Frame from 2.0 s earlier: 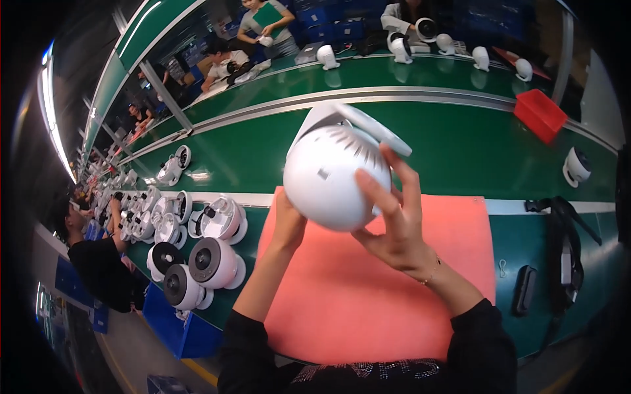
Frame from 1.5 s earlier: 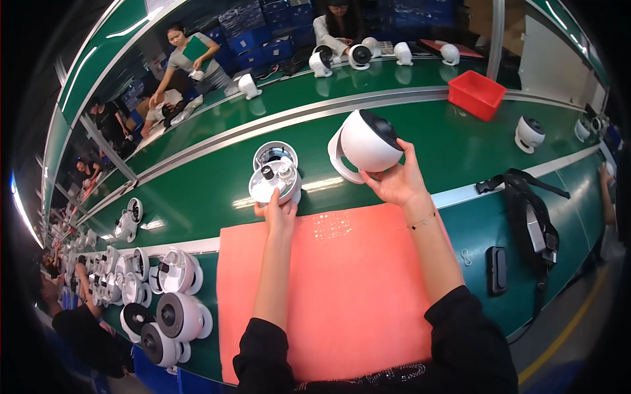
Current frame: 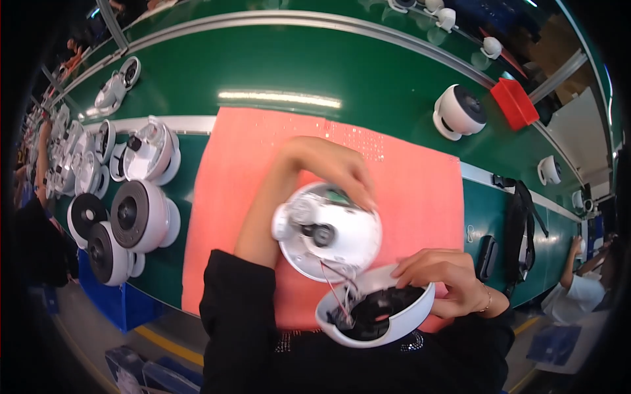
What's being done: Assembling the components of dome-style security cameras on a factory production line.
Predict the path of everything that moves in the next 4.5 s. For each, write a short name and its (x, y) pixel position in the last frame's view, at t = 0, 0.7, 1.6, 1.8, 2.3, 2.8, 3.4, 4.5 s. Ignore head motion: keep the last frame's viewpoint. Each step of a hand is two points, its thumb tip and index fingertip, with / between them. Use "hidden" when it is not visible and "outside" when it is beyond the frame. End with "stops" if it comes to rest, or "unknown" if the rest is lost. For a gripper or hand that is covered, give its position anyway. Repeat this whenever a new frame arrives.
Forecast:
white dome camera with black face: (340, 246) (371, 237) (364, 232) (363, 233) (360, 234) (355, 235) (357, 229) (345, 66)
left hand: (376, 202)/(373, 203) (339, 290)/(337, 273) (350, 271)/(314, 264) (345, 269)/(311, 268) (343, 264)/(309, 267) (335, 264)/(305, 264) (356, 271)/(323, 205) (230, 82)/(286, 50)
right hand: (415, 297)/(418, 276) (406, 225)/(389, 197) (381, 209)/(383, 210) (377, 202)/(390, 209) (374, 206)/(389, 200) (379, 271)/(350, 242) (372, 246)/(367, 183) (326, 135)/(392, 48)

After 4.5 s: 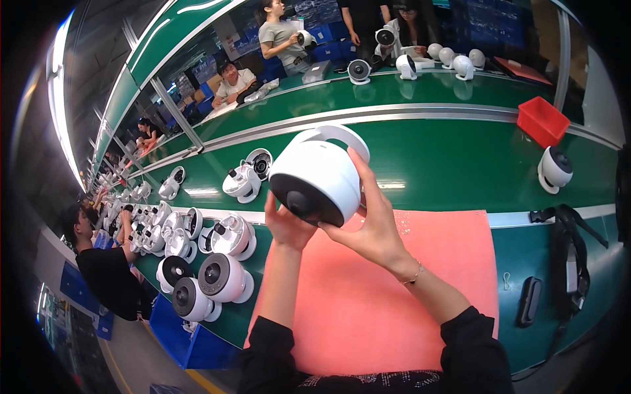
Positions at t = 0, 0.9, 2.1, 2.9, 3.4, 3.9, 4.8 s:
white dome camera with black face: (317, 179) (307, 197) (358, 182) (411, 171) (431, 177) (434, 167) (402, 187)
white dome camera with black face: (245, 178) (245, 178) (245, 178) (291, 177) (299, 171) (315, 181) (323, 228)
left hand: (261, 198)/(295, 169) (272, 189)/(298, 173) (332, 180)/(341, 163) (277, 184)/(275, 188) (269, 176)/(274, 177) (270, 171)/(286, 174) (308, 192)/(322, 188)
right hand: (322, 227)/(351, 151) (320, 239)/(334, 172) (398, 164)/(371, 170) (426, 162)/(435, 168) (458, 161)/(441, 164) (465, 155)/(448, 156) (421, 285)/(412, 283)

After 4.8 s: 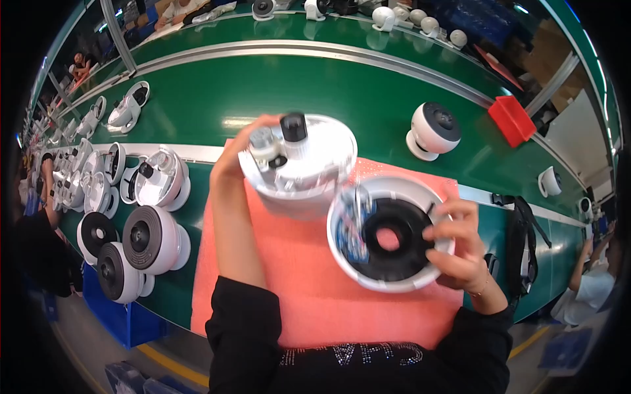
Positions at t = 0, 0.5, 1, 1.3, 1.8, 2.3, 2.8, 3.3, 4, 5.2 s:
white dome camera with black face: (311, 175) (354, 276) (357, 275) (352, 278) (349, 271) (350, 272) (347, 268) (344, 251) (287, 134) (415, 120)
left hand: (278, 122)/(294, 121) (368, 224)/(370, 209) (334, 324)/(332, 300) (326, 324)/(314, 290) (322, 298)/(295, 284) (322, 293)/(287, 288) (311, 287)/(280, 283) (340, 299)/(311, 218) (215, 174)/(234, 116) (229, 91)/(201, 121)
right hand: (421, 258)/(422, 257) (416, 282)/(395, 240) (391, 266)/(381, 232) (385, 278)/(379, 240) (364, 241)/(368, 232) (362, 270)/(369, 236) (367, 264)/(359, 224) (350, 285)/(361, 205) (295, 218)/(338, 92) (378, 122)/(364, 135)

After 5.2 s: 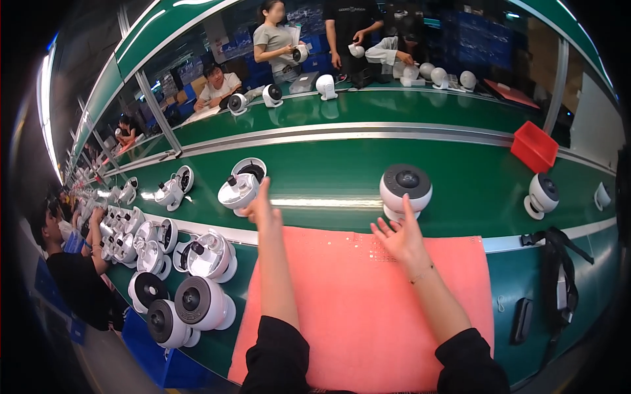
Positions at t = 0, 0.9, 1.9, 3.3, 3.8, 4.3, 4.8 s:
white dome camera with black face: (241, 189) (296, 187) (381, 320) (360, 325) (355, 325) (360, 327) (337, 304)
left hand: (270, 182)/(248, 206) (256, 179)/(275, 188) (379, 286)/(383, 282) (342, 345)/(322, 339) (343, 346)/(315, 342) (347, 339)/(340, 329) (348, 331)/(324, 271)
right hand: (400, 198)/(393, 210) (386, 227)/(393, 182) (415, 282)/(399, 280) (379, 296)/(397, 297) (374, 345)/(365, 313) (376, 315)/(373, 292) (349, 313)/(368, 246)

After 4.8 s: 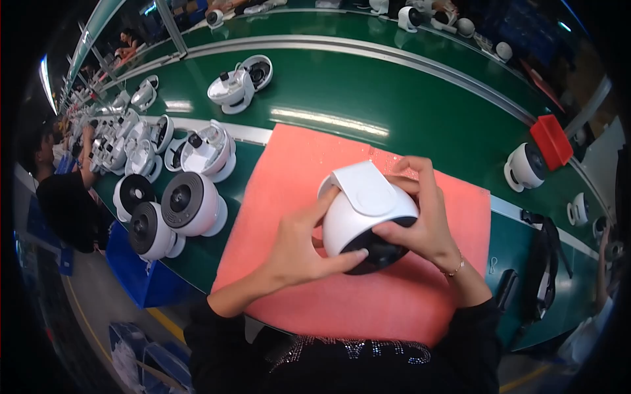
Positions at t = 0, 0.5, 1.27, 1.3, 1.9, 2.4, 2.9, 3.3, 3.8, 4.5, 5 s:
white dome camera with black face: (368, 218) (352, 132) (392, 111) (393, 110) (389, 105) (397, 104) (534, 168) stops
white dome camera with black face: (236, 87) (236, 87) (236, 87) (236, 87) (236, 87) (236, 87) (297, 88) (324, 95) (365, 220) (373, 268) (363, 260)
left hand: (361, 255)/(343, 181) (288, 176)/(313, 137) (372, 113)/(362, 102) (373, 113)/(365, 101) (358, 114)/(363, 105) (352, 103)/(361, 95) (286, 99)/(271, 100) (280, 85)/(287, 96) (379, 182)/(384, 187) (345, 316)/(343, 283) (343, 299)/(334, 258)
right hand: (368, 233)/(399, 163) (354, 187)/(389, 97) (397, 117)/(390, 114) (399, 117)/(392, 114) (377, 136)/(429, 103) (400, 127)/(433, 108) (445, 124)/(433, 126) (395, 157)/(400, 119) (428, 286)/(441, 258) (402, 278)/(403, 241) (385, 261)/(391, 234)

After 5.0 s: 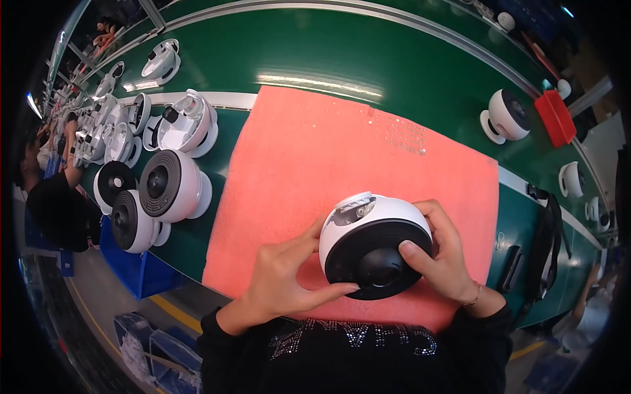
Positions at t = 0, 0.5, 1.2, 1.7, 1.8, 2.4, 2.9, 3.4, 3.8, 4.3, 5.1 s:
white dome camera with black face: (376, 246) (373, 244) (370, 243) (372, 239) (370, 245) (384, 180) (335, 75) (374, 60) (391, 64) (464, 92) (499, 97)
white dome camera with black face: (162, 61) (162, 61) (162, 61) (162, 61) (162, 61) (162, 61) (162, 61) (162, 61) (162, 61) (162, 61) (326, 41)
left hand: (349, 287)/(337, 239) (346, 264)/(308, 253) (332, 262)/(302, 252) (334, 255)/(303, 247) (346, 259)/(332, 229) (351, 218)/(329, 127) (244, 102)/(279, 70) (310, 64)/(337, 61) (370, 73)/(355, 48) (241, 49)/(236, 61) (262, 22)/(290, 29)
right hand: (399, 244)/(403, 211) (399, 208)/(421, 224) (385, 280)/(353, 251) (391, 234)/(399, 184) (390, 237)/(390, 196) (382, 212)/(400, 122) (328, 158)/(380, 47) (358, 101)/(390, 64) (397, 75)/(396, 71) (474, 93)/(466, 94) (430, 123)/(455, 68)

